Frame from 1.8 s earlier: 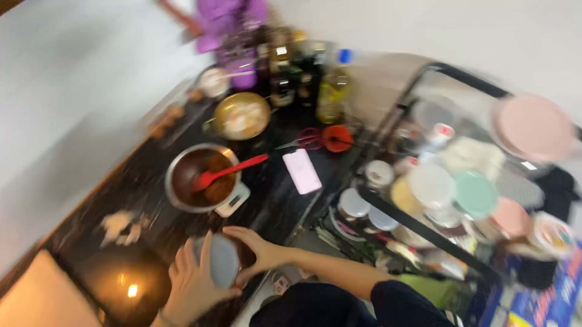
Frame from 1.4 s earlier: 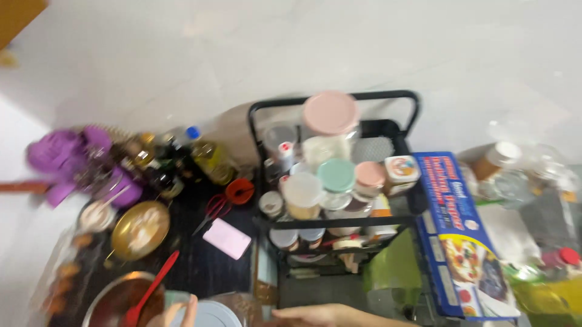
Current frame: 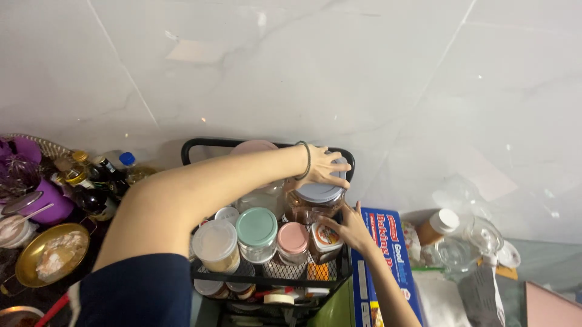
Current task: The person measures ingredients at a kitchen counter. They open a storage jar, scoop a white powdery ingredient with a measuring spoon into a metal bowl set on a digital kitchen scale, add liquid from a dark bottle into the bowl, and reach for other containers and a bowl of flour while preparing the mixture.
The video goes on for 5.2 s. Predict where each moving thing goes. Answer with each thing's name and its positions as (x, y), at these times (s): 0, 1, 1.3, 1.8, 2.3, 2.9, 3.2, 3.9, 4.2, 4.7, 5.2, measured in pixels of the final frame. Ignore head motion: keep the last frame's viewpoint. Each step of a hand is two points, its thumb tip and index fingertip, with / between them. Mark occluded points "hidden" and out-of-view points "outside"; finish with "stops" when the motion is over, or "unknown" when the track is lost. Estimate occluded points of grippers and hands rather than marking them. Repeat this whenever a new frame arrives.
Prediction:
blue-lidded jar of brown sugar: (316, 197) (337, 169) (337, 169) (337, 169) hidden hidden hidden hidden hidden hidden hidden
large clear jar of white sugar: (262, 189) (207, 203) outside outside outside outside outside outside outside outside outside
large pink jar lid: (255, 147) (215, 119) outside outside outside outside outside stops
left hand: (284, 188)/(349, 189) (244, 170)/(186, 62) outside outside outside outside outside outside outside outside outside
right hand: (322, 220)/(332, 203) (292, 272)/(339, 238) outside/(191, 269) outside outside outside outside outside outside outside outside

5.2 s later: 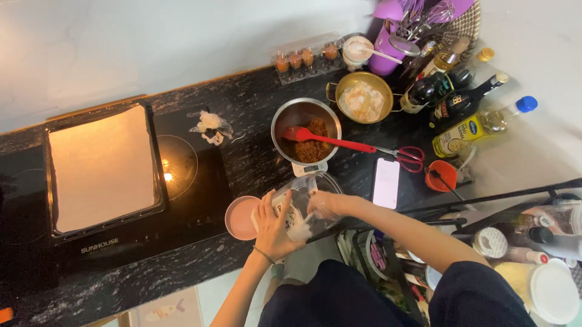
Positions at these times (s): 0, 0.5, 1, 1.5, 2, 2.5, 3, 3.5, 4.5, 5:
large clear jar of white sugar: (298, 209) (296, 199) (272, 174) (257, 175) (274, 177) (272, 181) (268, 172) (264, 172) (273, 174) (273, 179)
white plastic spoon: (306, 221) (298, 201) (297, 146) (307, 139) (282, 161) (281, 185) (281, 152) (318, 114) (280, 160) (283, 157)
left hand: (304, 240)/(288, 191) (303, 230)/(281, 183) (289, 197)/(255, 151) (273, 199)/(232, 156) (284, 205)/(260, 155) (284, 210)/(271, 158) (281, 198)/(251, 148) (277, 194)/(246, 145) (284, 202)/(262, 149) (287, 201)/(259, 152)
right hand: (316, 213)/(310, 213) (306, 197)/(302, 197) (326, 140)/(319, 138) (331, 138)/(324, 135) (303, 150)/(300, 147) (285, 181)/(280, 182) (309, 141)/(302, 141) (343, 115)/(337, 114) (292, 155)/(285, 152) (311, 149)/(304, 149)

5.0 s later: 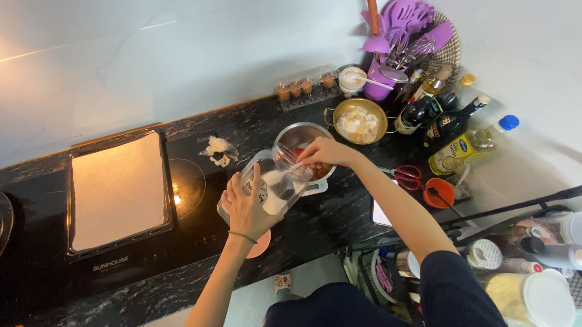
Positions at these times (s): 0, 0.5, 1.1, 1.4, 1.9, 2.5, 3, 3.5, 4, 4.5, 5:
large clear jar of white sugar: (267, 186) (262, 192) (256, 189) (257, 188) (271, 196) (296, 232) (308, 247) (312, 251) (311, 246) (314, 246) (301, 241)
large pink jar lid: (257, 243) (257, 243) (257, 243) (257, 243) (257, 243) (257, 243) (270, 249) (368, 253) (350, 244) (349, 239) (315, 227)
white plastic spoon: (281, 174) (318, 147) (319, 150) (320, 148) (312, 148) (315, 194) (318, 245) hidden hidden hidden hidden
left hand: (284, 212)/(257, 166) (276, 215)/(245, 168) (269, 215)/(231, 170) (270, 215)/(233, 170) (284, 224)/(242, 183) (290, 270)/(261, 230) (219, 228)/(215, 222) (324, 260)/(300, 202) (324, 218)/(289, 192) (324, 239)/(308, 196) (297, 238)/(291, 207)
right hand: (305, 165)/(299, 165) (342, 146)/(337, 144) (343, 152)/(338, 151) (345, 151)/(339, 148) (342, 150)/(336, 147) (296, 227)/(297, 227) (334, 239)/(337, 200) (307, 270)/(320, 215) (307, 267)/(328, 218) (313, 266)/(335, 215) (311, 266)/(328, 216)

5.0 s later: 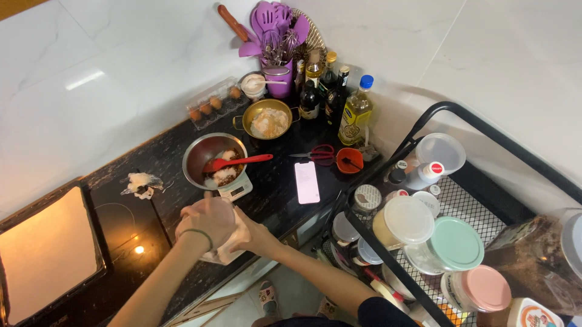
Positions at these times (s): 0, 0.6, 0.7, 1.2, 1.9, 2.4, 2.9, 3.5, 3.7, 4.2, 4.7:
large clear jar of white sugar: (220, 236) (219, 234) (218, 236) (215, 239) (426, 205) (538, 209) (505, 210) (487, 202) stops
large pink jar lid: (209, 219) (204, 219) (202, 221) (198, 226) (487, 181) outside (559, 202) (520, 186) stops
small clear container of pink salt: (432, 162) (432, 162) (432, 162) (432, 162) (432, 162) (432, 162) (432, 162) (434, 166) (434, 167) (446, 98) (264, 184)
small translucent round lid: (440, 153) (440, 153) (440, 153) (440, 153) (440, 153) (440, 153) (440, 153) (443, 129) (444, 119) (447, 88) (258, 180)
left hand: (222, 235)/(211, 211) (228, 248)/(221, 194) (225, 250)/(218, 197) (222, 258)/(220, 210) (430, 252)/outside (510, 222)/outside (490, 214)/outside (485, 162)/(465, 138) (446, 171)/(442, 146) (438, 138)/(446, 57) (276, 194)/(269, 154)
right hand: (230, 253)/(238, 206) (231, 251)/(237, 205) (232, 252)/(237, 206) (230, 255)/(234, 210) (416, 239)/(537, 201) (506, 226)/outside (485, 232)/(580, 218) (479, 231)/(551, 212) (492, 226)/(547, 203) (429, 208)/(497, 174) (258, 202)/(276, 166)

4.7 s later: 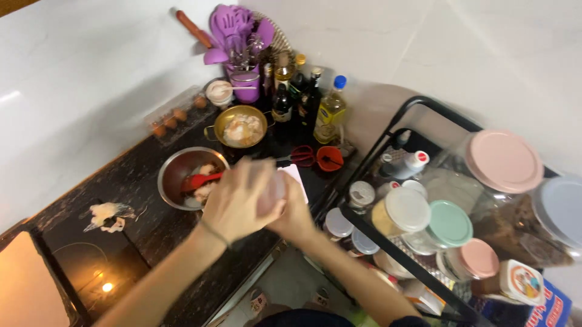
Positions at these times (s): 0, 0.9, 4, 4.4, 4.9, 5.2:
small clear container of pink salt: (270, 193) (227, 240) hidden (212, 227) (194, 238) (194, 239)
small translucent round lid: (264, 189) (220, 254) (186, 253) stops
gray-handled measuring spoon: hidden hidden (286, 134) (234, 207) (212, 234) (217, 227)
left hand: (278, 201)/(267, 161) (222, 268)/(216, 241) unknown
right hand: (256, 212)/(272, 172) (230, 256)/(232, 223) (325, 156)/(316, 159) (265, 201)/(262, 197) (220, 234)/(219, 230) (226, 220)/(226, 218)

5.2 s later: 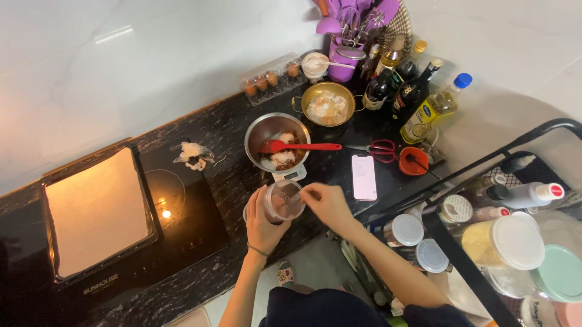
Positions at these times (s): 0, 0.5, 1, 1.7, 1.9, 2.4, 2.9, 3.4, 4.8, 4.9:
small clear container of pink salt: (284, 202) (279, 195) (277, 188) (297, 213) (292, 219) (292, 219) (292, 219) (292, 219) (292, 219) hidden
small translucent round lid: (252, 212) (252, 212) (252, 212) (252, 212) (252, 212) (259, 217) (277, 240) hidden hidden hidden
gray-handled measuring spoon: (293, 197) (296, 188) (298, 174) (288, 142) (298, 135) (300, 128) (318, 161) hidden hidden hidden
left hand: (291, 217)/(265, 187) (286, 215)/(259, 183) (289, 210)/(261, 180) (299, 234)/(272, 197) (276, 230)/(246, 202) (270, 233)/(248, 208) (272, 243)/(265, 207) (271, 267)/(275, 259) (320, 277)/(325, 272) (317, 270)/(323, 265)
right hand: (303, 193)/(303, 191) (320, 177)/(317, 178) (326, 166)/(322, 168) (306, 140)/(306, 139) (317, 135)/(316, 134) (308, 129)/(308, 124) (333, 170)/(333, 169) (440, 166)/(438, 157) (341, 294)/(353, 291) (347, 286)/(359, 283)

